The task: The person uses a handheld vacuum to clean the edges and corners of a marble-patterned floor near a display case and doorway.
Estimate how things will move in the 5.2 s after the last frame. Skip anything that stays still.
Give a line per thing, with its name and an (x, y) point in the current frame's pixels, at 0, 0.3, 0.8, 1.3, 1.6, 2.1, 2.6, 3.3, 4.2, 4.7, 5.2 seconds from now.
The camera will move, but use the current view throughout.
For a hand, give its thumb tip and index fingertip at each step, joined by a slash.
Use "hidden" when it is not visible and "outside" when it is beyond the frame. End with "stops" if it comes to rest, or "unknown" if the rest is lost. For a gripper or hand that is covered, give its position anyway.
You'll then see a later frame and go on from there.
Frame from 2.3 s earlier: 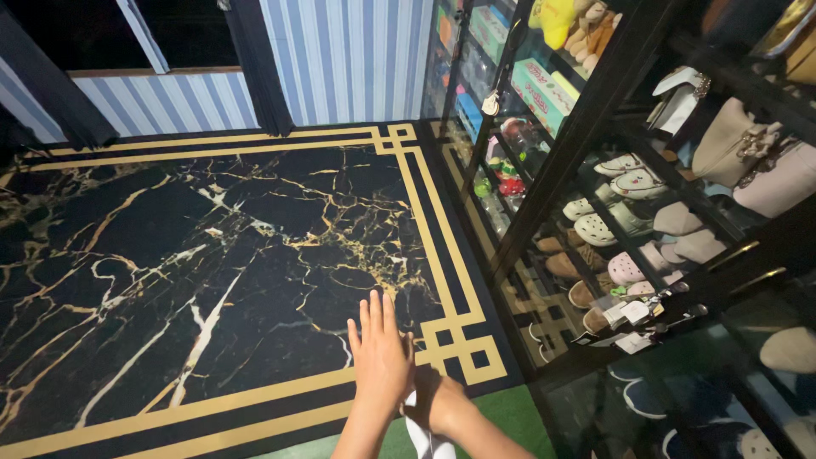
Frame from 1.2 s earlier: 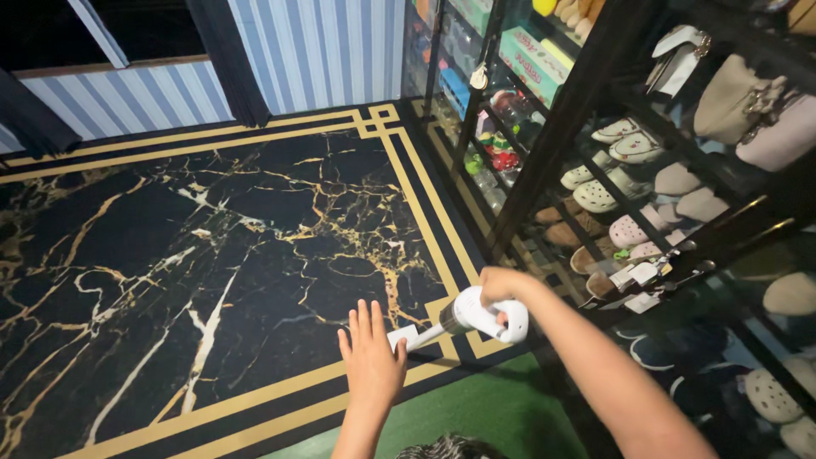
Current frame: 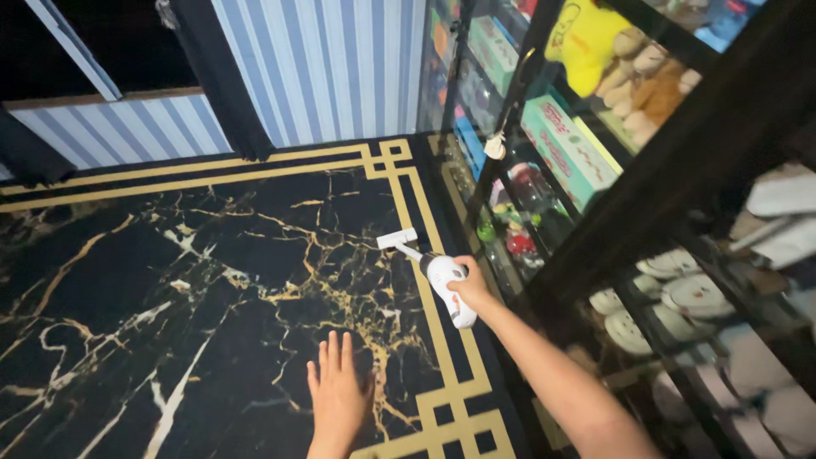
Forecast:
white handheld stick vacuum: (437, 268) (445, 211) (442, 187) (428, 148) (440, 139) (430, 96) (423, 68) (424, 92) (424, 91) (417, 63) (413, 65)
left hand: (373, 372)/(344, 331) (360, 294)/(337, 256) (371, 226)/(354, 190) (394, 153)/(380, 126) (394, 133)/(379, 109) (395, 126)/(376, 107) (384, 137)/(365, 119) (404, 116)/(387, 102) (421, 114)/(403, 103) (431, 86)/(413, 78) (426, 96)/(406, 86)
right hand: (450, 287)/(455, 263) (454, 233)/(460, 216) (446, 207)/(451, 193) (433, 171)/(443, 160) (446, 169)/(453, 148) (436, 121)/(438, 103) (429, 88)/(431, 71) (431, 112)/(437, 96) (430, 113)/(438, 98) (424, 83)/(430, 65) (421, 83)/(426, 70)

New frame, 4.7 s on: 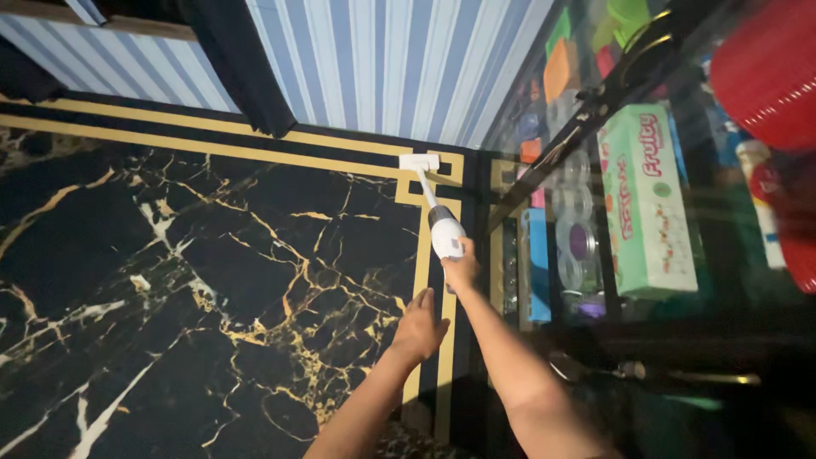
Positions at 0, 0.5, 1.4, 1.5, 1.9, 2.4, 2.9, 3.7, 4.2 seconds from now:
white handheld stick vacuum: (444, 227) (437, 232) (402, 282) (397, 272) (386, 232) (386, 202) (387, 246) (381, 257) (366, 211)
left hand: (446, 322)/(427, 288) (436, 334)/(414, 298) (414, 365)/(400, 332) (410, 354)/(396, 320) (392, 312)/(370, 283) (382, 329)/(357, 303) (396, 343)/(367, 304) (401, 352)/(372, 312) (366, 359)/(344, 330)
right hand: (445, 259)/(461, 237) (441, 265)/(454, 244) (402, 322)/(417, 295) (398, 311)/(412, 285) (388, 266)/(401, 243) (388, 233)/(399, 213) (395, 279)/(406, 257) (389, 288)/(400, 264) (371, 239)/(384, 217)

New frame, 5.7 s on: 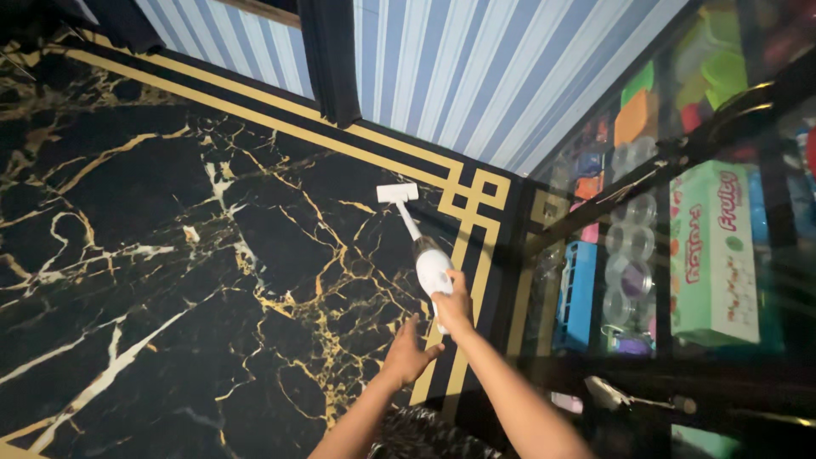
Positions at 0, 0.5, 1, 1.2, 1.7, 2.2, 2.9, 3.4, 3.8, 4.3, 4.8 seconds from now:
white handheld stick vacuum: (430, 260) (419, 211) (414, 201) (415, 220) (428, 286) (420, 266) (409, 176) (410, 204) (403, 239) (383, 205) (381, 169)
left hand: (442, 348)/(412, 314) (414, 337)/(391, 316) (405, 327)/(386, 313) (413, 328)/(390, 312) (437, 363)/(410, 323) (421, 368)/(399, 327) (418, 298)/(395, 269) (431, 287)/(398, 254) (440, 307)/(403, 265) (408, 284)/(377, 255) (395, 281)/(366, 261)
right hand: (437, 295)/(449, 272) (425, 239)/(435, 219) (420, 229)/(430, 210) (422, 249)/(431, 229) (444, 323)/(452, 298) (430, 298)/(440, 276) (417, 203)/(424, 185) (421, 228)/(429, 207) (416, 269)/(425, 246) (393, 235)/(401, 216) (387, 192)/(396, 173)

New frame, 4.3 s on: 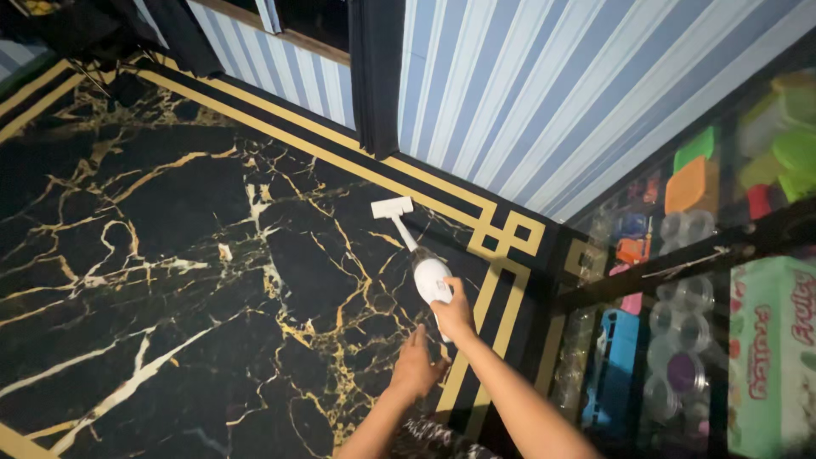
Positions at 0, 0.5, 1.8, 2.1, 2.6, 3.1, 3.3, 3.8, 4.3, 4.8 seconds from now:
white handheld stick vacuum: (428, 270) (429, 228) (429, 300) (420, 269) (399, 219) (401, 234) (405, 258) (413, 309) (408, 258) (387, 191)
left hand: (447, 363)/(417, 324) (433, 357)/(405, 328) (462, 391)/(428, 338) (441, 370)/(411, 333) (420, 354)/(394, 331) (428, 355)/(398, 320) (428, 350)/(395, 320) (447, 384)/(420, 339) (425, 327)/(398, 298) (413, 294)/(388, 276)
right hand: (436, 304)/(446, 284) (433, 252)/(443, 233) (441, 331)/(450, 308) (429, 298)/(438, 277) (404, 244)/(413, 227) (409, 260)/(417, 240) (416, 288)/(424, 266) (423, 342)/(435, 318) (415, 285)/(425, 266) (396, 211)/(403, 196)

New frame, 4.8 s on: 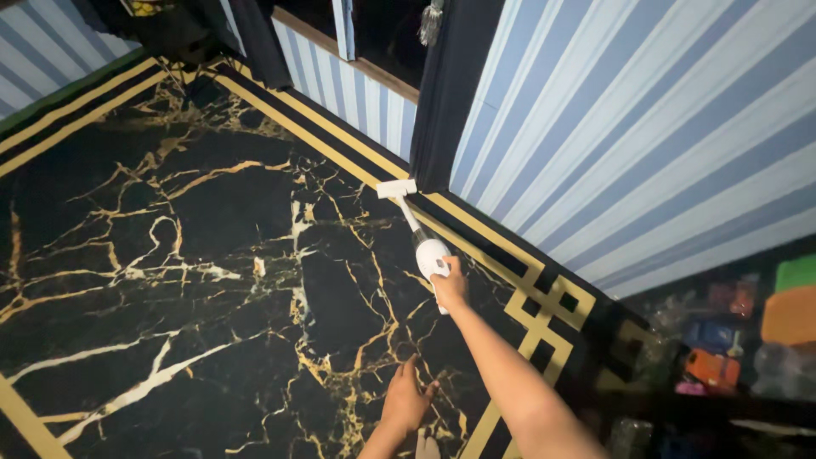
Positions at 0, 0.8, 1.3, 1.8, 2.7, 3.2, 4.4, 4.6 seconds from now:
white handheld stick vacuum: (430, 250) (431, 285) (424, 305) (416, 267) (421, 269) (430, 324) (420, 267) (437, 288)
left hand: (436, 385)/(413, 354) (453, 386)/(416, 340) (444, 387)/(414, 337) (437, 402)/(404, 360) (443, 386)/(407, 346) (461, 412)/(445, 370) (432, 383)/(409, 345) (447, 387)/(424, 345)
right hand: (434, 275)/(446, 258) (440, 317)/(450, 296) (433, 336)/(445, 313) (422, 296)/(434, 277) (428, 296)/(439, 277) (437, 358)/(450, 335) (429, 288)/(438, 274) (448, 312)/(456, 297)

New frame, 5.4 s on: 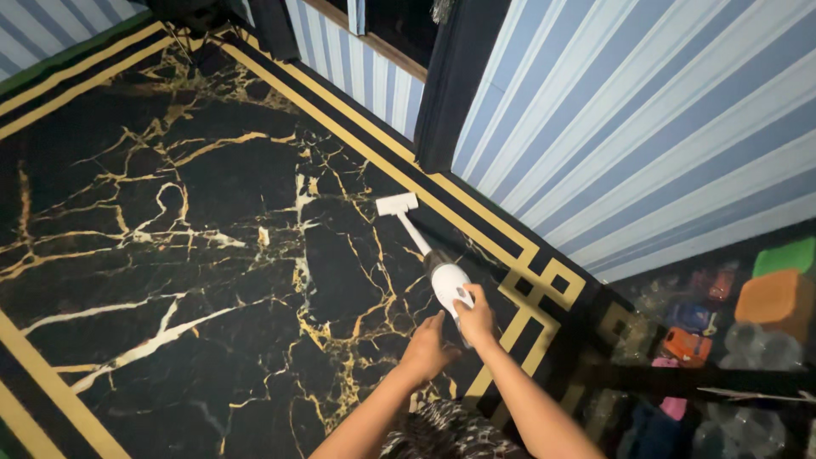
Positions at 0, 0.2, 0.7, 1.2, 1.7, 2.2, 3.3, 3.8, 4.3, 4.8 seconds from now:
white handheld stick vacuum: (446, 275) (436, 253) (415, 201) (428, 227) (448, 287) (433, 260) (455, 277) (461, 306) (447, 258) (439, 242)
left hand: (458, 355)/(439, 310) (444, 342)/(424, 304) (418, 315)/(395, 283) (432, 320)/(412, 281) (476, 370)/(453, 321) (447, 345)/(427, 305) (447, 357)/(419, 315) (464, 362)/(435, 325) (447, 352)/(421, 323) (442, 345)/(417, 314)
right hand: (453, 300)/(464, 286) (444, 274)/(453, 262) (421, 218)/(430, 210) (435, 245)/(444, 234) (456, 312)/(468, 296) (437, 284)/(450, 272) (464, 300)/(474, 289) (467, 337)/(480, 320) (450, 283)/(462, 271) (442, 262)/(451, 252)

